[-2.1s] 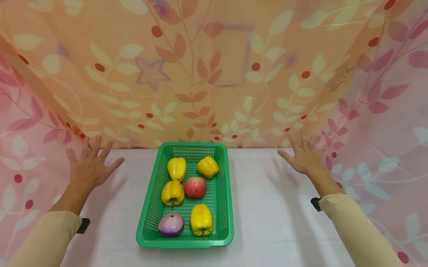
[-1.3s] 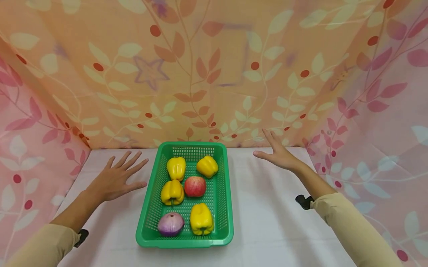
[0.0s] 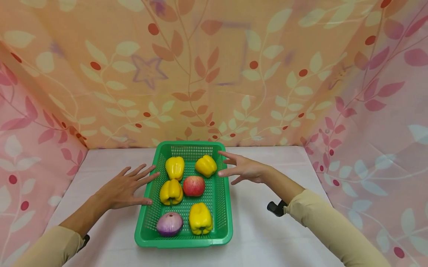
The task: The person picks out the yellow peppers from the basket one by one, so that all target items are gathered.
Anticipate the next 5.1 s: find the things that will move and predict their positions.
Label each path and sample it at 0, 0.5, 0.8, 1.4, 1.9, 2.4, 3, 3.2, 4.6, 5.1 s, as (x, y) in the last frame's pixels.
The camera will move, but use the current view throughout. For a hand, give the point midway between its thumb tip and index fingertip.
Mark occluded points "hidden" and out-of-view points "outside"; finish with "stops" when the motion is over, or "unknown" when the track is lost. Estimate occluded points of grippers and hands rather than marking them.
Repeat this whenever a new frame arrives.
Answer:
yellow bell pepper: (201, 219) (201, 219) (201, 219) (201, 219) (201, 219) (196, 220) (191, 220) (191, 220) (219, 165) (249, 151)
right hand: (218, 162) (204, 175) (198, 182) (191, 198) (187, 208) (183, 213) (184, 217) (184, 218) (217, 161) (250, 146)

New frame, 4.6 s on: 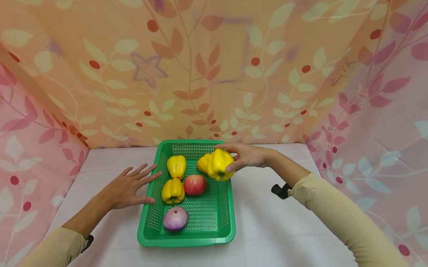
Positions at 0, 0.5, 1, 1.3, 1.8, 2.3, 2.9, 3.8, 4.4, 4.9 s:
yellow bell pepper: (221, 165) (251, 150) (270, 150) (278, 154) (286, 164) stops
right hand: (219, 160) (252, 145) (272, 144) (281, 149) (292, 158) (295, 158) (291, 136) (221, 132) (204, 149) (203, 151)

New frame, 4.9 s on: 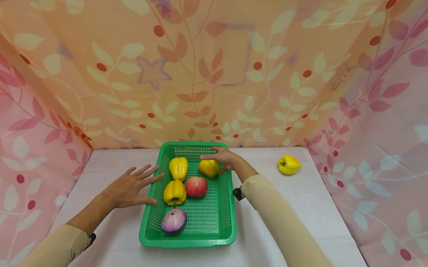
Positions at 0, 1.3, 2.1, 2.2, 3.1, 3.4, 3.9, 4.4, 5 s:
yellow bell pepper: (209, 168) (206, 168) (205, 162) (208, 160) (239, 143) (248, 148) (258, 157) (257, 162) (257, 162)
right hand: (205, 153) (203, 164) (203, 158) (205, 155) (237, 138) (247, 142) (256, 151) (259, 157) (259, 155)

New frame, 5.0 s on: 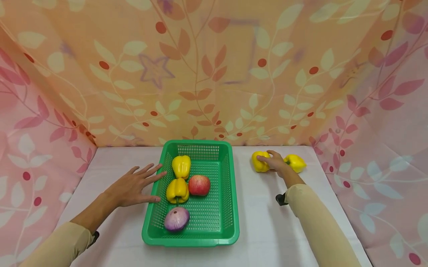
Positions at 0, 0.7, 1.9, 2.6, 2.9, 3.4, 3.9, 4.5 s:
right hand: (263, 154) (235, 135) (175, 173) (169, 184) (170, 188) stops

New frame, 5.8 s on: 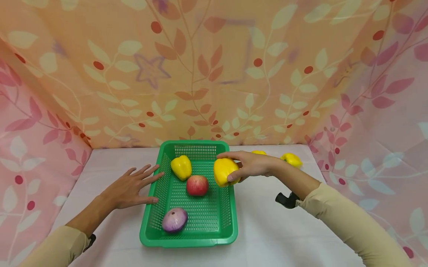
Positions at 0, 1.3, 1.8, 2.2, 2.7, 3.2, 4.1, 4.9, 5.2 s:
yellow bell pepper: (226, 172) (285, 177) (290, 183) stops
right hand: (221, 170) (281, 173) (288, 179) (287, 180) (287, 180) (287, 170) (239, 146) (203, 146) (193, 152)

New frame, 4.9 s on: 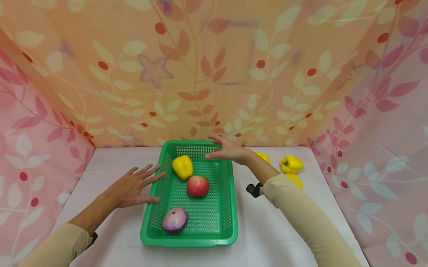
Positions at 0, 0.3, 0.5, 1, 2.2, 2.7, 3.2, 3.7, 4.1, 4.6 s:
yellow bell pepper: (183, 167) (183, 167) (183, 167) (183, 167) (180, 166) (182, 164) (187, 159) (201, 158) (221, 158) (250, 161)
right hand: (205, 147) (195, 152) (189, 156) (177, 160) (179, 163) (180, 161) (185, 156) (199, 153) (221, 152) (250, 157)

